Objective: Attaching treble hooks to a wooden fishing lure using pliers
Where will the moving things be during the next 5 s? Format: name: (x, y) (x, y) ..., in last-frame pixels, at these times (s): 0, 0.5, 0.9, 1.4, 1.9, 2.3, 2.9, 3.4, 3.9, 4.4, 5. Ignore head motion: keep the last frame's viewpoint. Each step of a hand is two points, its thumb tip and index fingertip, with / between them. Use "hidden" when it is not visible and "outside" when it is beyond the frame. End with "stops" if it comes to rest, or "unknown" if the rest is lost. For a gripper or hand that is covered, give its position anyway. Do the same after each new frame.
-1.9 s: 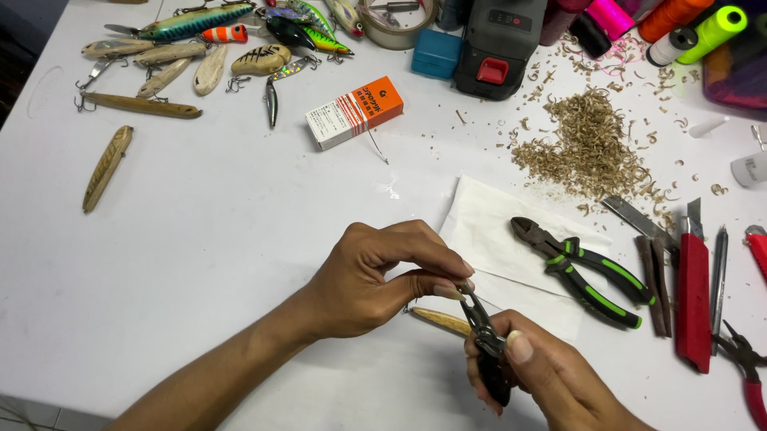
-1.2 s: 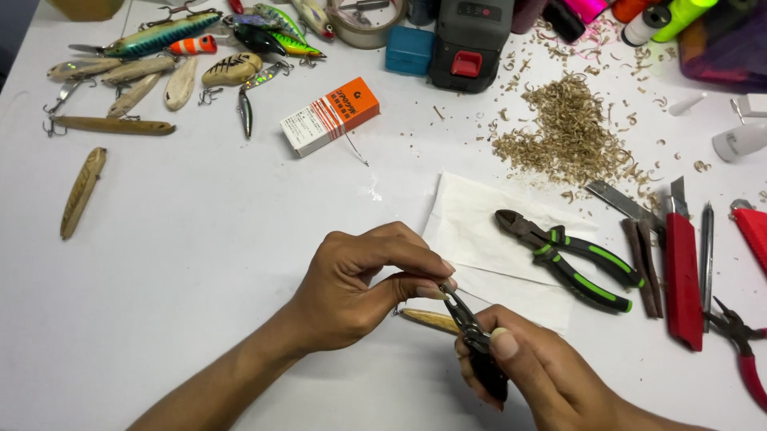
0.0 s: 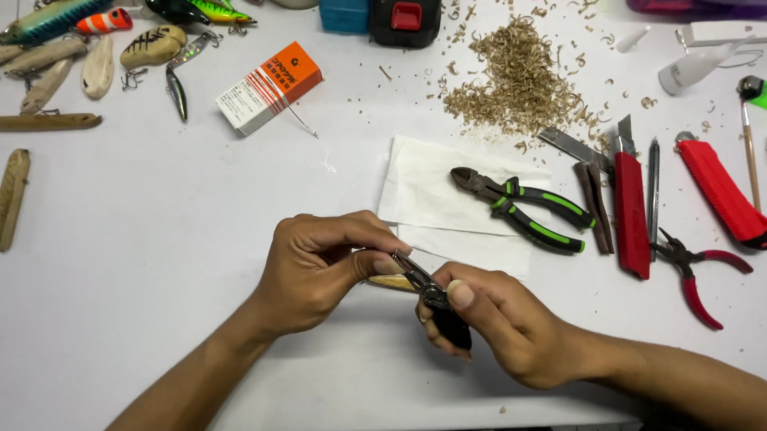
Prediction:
black-handled split ring pliers: (436, 299) (438, 301) (443, 293) (443, 299) (446, 300) (454, 290) (442, 303) (438, 307) (436, 314) (435, 318) (445, 290)
small metal split ring: (394, 254) (395, 260) (401, 247) (400, 251) (404, 250) (416, 244) (402, 261) (400, 266) (397, 275) (400, 278) (413, 251)
left hand: (395, 264)/(403, 251) (393, 263)/(398, 261) (402, 269)/(407, 250) (401, 264)/(405, 251) (400, 265)/(407, 248) (407, 275)/(416, 243) (401, 265)/(412, 255) (393, 263)/(404, 263) (382, 265)/(398, 270) (387, 270)/(397, 276) (389, 266)/(393, 240)
right hand: (454, 288)/(425, 323) (456, 291)/(433, 320) (464, 277)/(435, 321) (461, 280)/(443, 327) (465, 274)/(440, 328) (473, 283)/(448, 315) (460, 297)/(439, 324) (457, 302)/(434, 330) (452, 316)/(434, 342) (453, 316)/(430, 343) (463, 297)/(442, 310)

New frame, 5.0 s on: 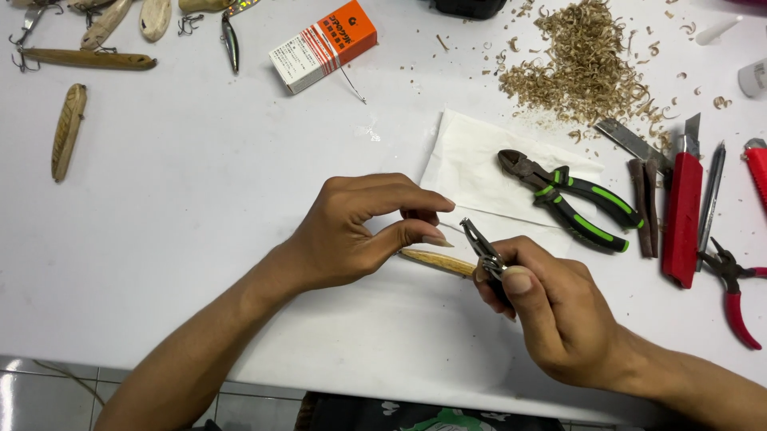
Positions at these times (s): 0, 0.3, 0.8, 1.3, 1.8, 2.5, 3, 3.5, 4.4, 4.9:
black-handled split ring pliers: (493, 265) (535, 249) (586, 261) (584, 269) (547, 273) (519, 271) (518, 269) (520, 272) (519, 272) (513, 272)
slim wooden fishing lure: (440, 261) (440, 261) (483, 275) (489, 277) (481, 248) (476, 254) (477, 258) (476, 258) (472, 253) (466, 253)
small metal split ring: (464, 221) (515, 200) (544, 212) (568, 222) (521, 230) (485, 236) (483, 237) (483, 239) (481, 240) (475, 241)
left hand: (442, 233)/(450, 207) (451, 237)/(451, 220) (478, 279)/(467, 266) (448, 261)/(466, 274) (483, 246)/(485, 225) (476, 257)/(477, 233) (477, 259)/(474, 237) (475, 261)/(473, 239) (472, 255)/(469, 246) (469, 261)/(448, 258)
right hand: (515, 272)/(484, 284) (567, 260)/(521, 276) (614, 267)/(568, 289) (609, 272)/(563, 296) (567, 274)/(540, 298) (536, 278)/(517, 294) (535, 280)/(517, 288) (536, 281)/(518, 291) (536, 283)/(515, 291) (529, 287)/(511, 288)

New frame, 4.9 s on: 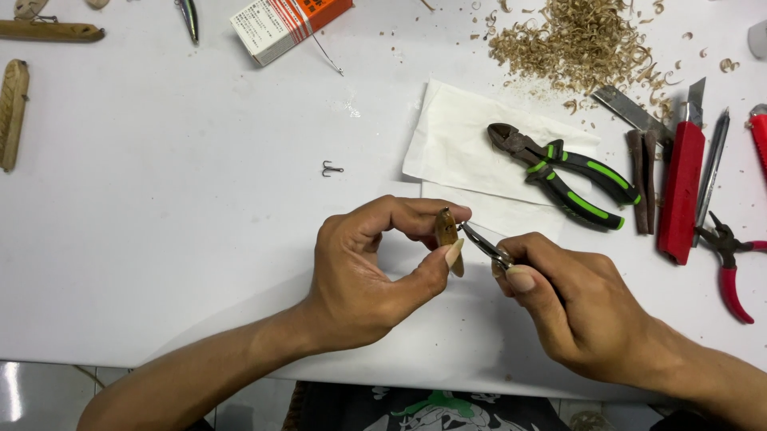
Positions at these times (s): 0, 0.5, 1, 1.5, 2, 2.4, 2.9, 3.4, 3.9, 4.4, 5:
black-handled split ring pliers: (502, 257) (502, 254) (501, 256) (506, 245) (498, 249) (499, 245) (502, 245) (509, 241) (541, 244) (530, 255) (510, 249)
slim wooden fishing lure: (449, 241) (448, 238) (448, 241) (450, 248) (449, 246) (449, 245) (450, 243) (441, 234) (453, 222) (455, 238) (434, 210)
small metal split ring: (463, 225) (459, 222) (456, 222) (453, 219) (455, 218) (455, 217) (456, 216) (452, 215) (481, 254) (469, 229) (449, 201)
left hand: (453, 250)/(430, 248) (452, 245)/(430, 242) (450, 246)/(434, 239) (444, 242)/(423, 235) (444, 243)/(422, 236) (443, 241)/(426, 233) (442, 239)/(427, 232) (439, 240)/(425, 228) (473, 267)/(459, 266) (443, 236)/(447, 225) (431, 212)/(426, 196)
right hand: (519, 273)/(501, 273) (516, 271)/(499, 270) (511, 276)/(497, 260) (497, 265)/(513, 235) (516, 261)/(495, 264) (510, 262)/(499, 241) (518, 258)/(497, 254) (519, 272)/(512, 224) (533, 265)/(545, 225) (522, 280)/(528, 239) (717, 254)/(760, 223)

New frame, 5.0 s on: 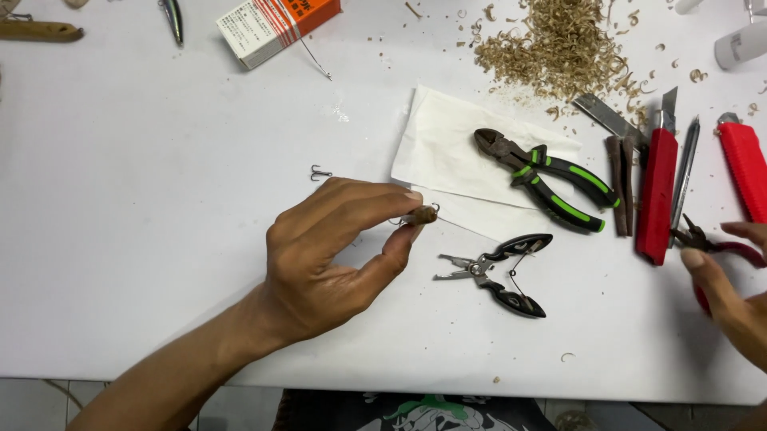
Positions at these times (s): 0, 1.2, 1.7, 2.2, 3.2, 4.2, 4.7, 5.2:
slim wooden fishing lure: (421, 215) (424, 226) (422, 224) (422, 225) (423, 227) (425, 231) (423, 228) (378, 179)
red-handled pliers: (703, 247) (504, 294) (500, 290) (495, 288) (495, 290) (499, 291) (501, 301) (544, 255)
small metal split ring: (435, 207) (455, 248) (457, 247) (455, 245) (454, 247) (456, 250) (454, 253) (414, 207)
left hand: (418, 217)/(413, 202) (448, 270)/(440, 267) (452, 269)/(439, 271) (447, 271)/(440, 265) (447, 275)/(443, 266) (448, 281)/(445, 271) (438, 283)/(439, 275) (401, 222)/(397, 226)
right hand: (688, 255)/(726, 226) (507, 310)/(475, 318) (499, 301)/(475, 319) (495, 296)/(482, 318) (497, 295)/(491, 336) (500, 298)/(492, 336) (509, 308)/(470, 330) (539, 270)/(551, 235)

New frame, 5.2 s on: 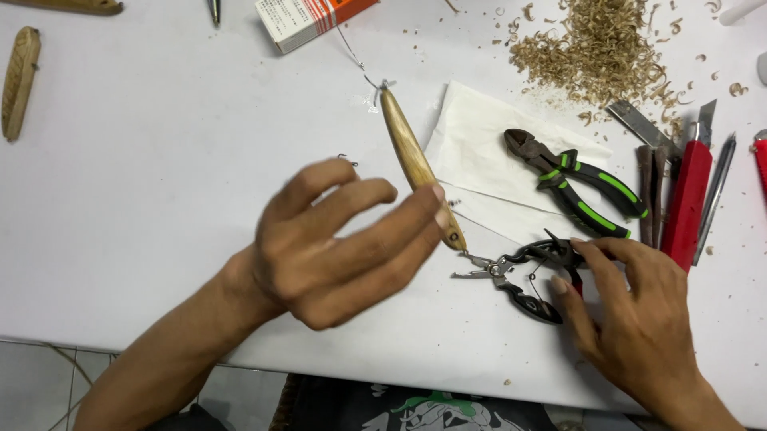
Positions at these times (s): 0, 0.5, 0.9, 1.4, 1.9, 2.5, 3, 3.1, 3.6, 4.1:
slim wooden fishing lure: (419, 171) (304, 87) (262, 63) (319, 75) (366, 126) (427, 172) (452, 207) (456, 210) (465, 208) (468, 206)
red-handled pliers: (569, 262) (572, 308) stops
metal treble hook: (348, 160) hidden hidden hidden hidden (526, 236) (515, 244) (511, 246) (492, 249) (477, 248)
small metal split ring: (454, 202) (345, 112) (291, 90) hidden hidden (428, 208) (449, 242) (454, 241) hidden hidden
left hand: (440, 216)/(435, 220) (315, 111)/(325, 118) (234, 118)/(265, 67) (319, 127)/(318, 103) (353, 159)/(367, 152) (426, 200)/(415, 153) (451, 228)/(451, 204) (455, 228)/(455, 204) (464, 232)/(459, 225) (465, 243)/(469, 220)
right hand: (562, 277)/(578, 242) (395, 192)/(394, 164) (349, 174)/(330, 168) (389, 181)/(343, 158) (447, 230)/(426, 226) (540, 240)/(528, 228) (523, 254)/(521, 237) (519, 258)/(517, 239) (504, 250)/(499, 243) (490, 252)/(486, 240)

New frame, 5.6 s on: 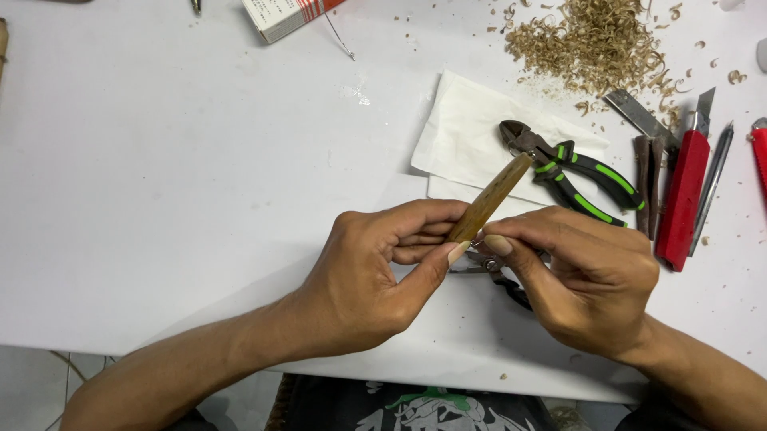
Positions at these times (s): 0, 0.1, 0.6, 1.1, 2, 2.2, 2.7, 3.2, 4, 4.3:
slim wooden fishing lure: (487, 202) (487, 203) (488, 202) (495, 213) (471, 194) (462, 181) (454, 174) (450, 173) (444, 169) (440, 172)
red-handled pliers: (584, 308) (584, 308) (584, 308) (584, 308) (584, 308) (584, 308) (575, 261) (531, 283) (502, 264) (503, 261)
metal treble hook: (479, 239) (479, 240) (481, 240) (485, 245) (483, 228) (478, 217) (473, 206) (474, 201) (473, 192) (473, 190)
small metal split ring: hidden hidden hidden (483, 252) (472, 238) (467, 226) (463, 216) (466, 211) (466, 206) (467, 205)
left hand: (456, 254)/(475, 209) (457, 253)/(476, 208) (461, 255)/(481, 213) (467, 255)/(486, 219) (460, 246)/(468, 206) (454, 233)/(461, 195) (448, 223)/(456, 183) (452, 224)/(454, 184) (450, 220)/(448, 184) (452, 222)/(447, 188)
right hand: (491, 235)/(491, 232) (492, 234)/(492, 231) (493, 234)/(495, 234) (500, 244)/(488, 241) (547, 235)/(547, 225) (555, 282)/(585, 225) (573, 292)/(600, 245) (547, 295)/(500, 299) (517, 273)/(481, 293) (516, 270)/(487, 291)

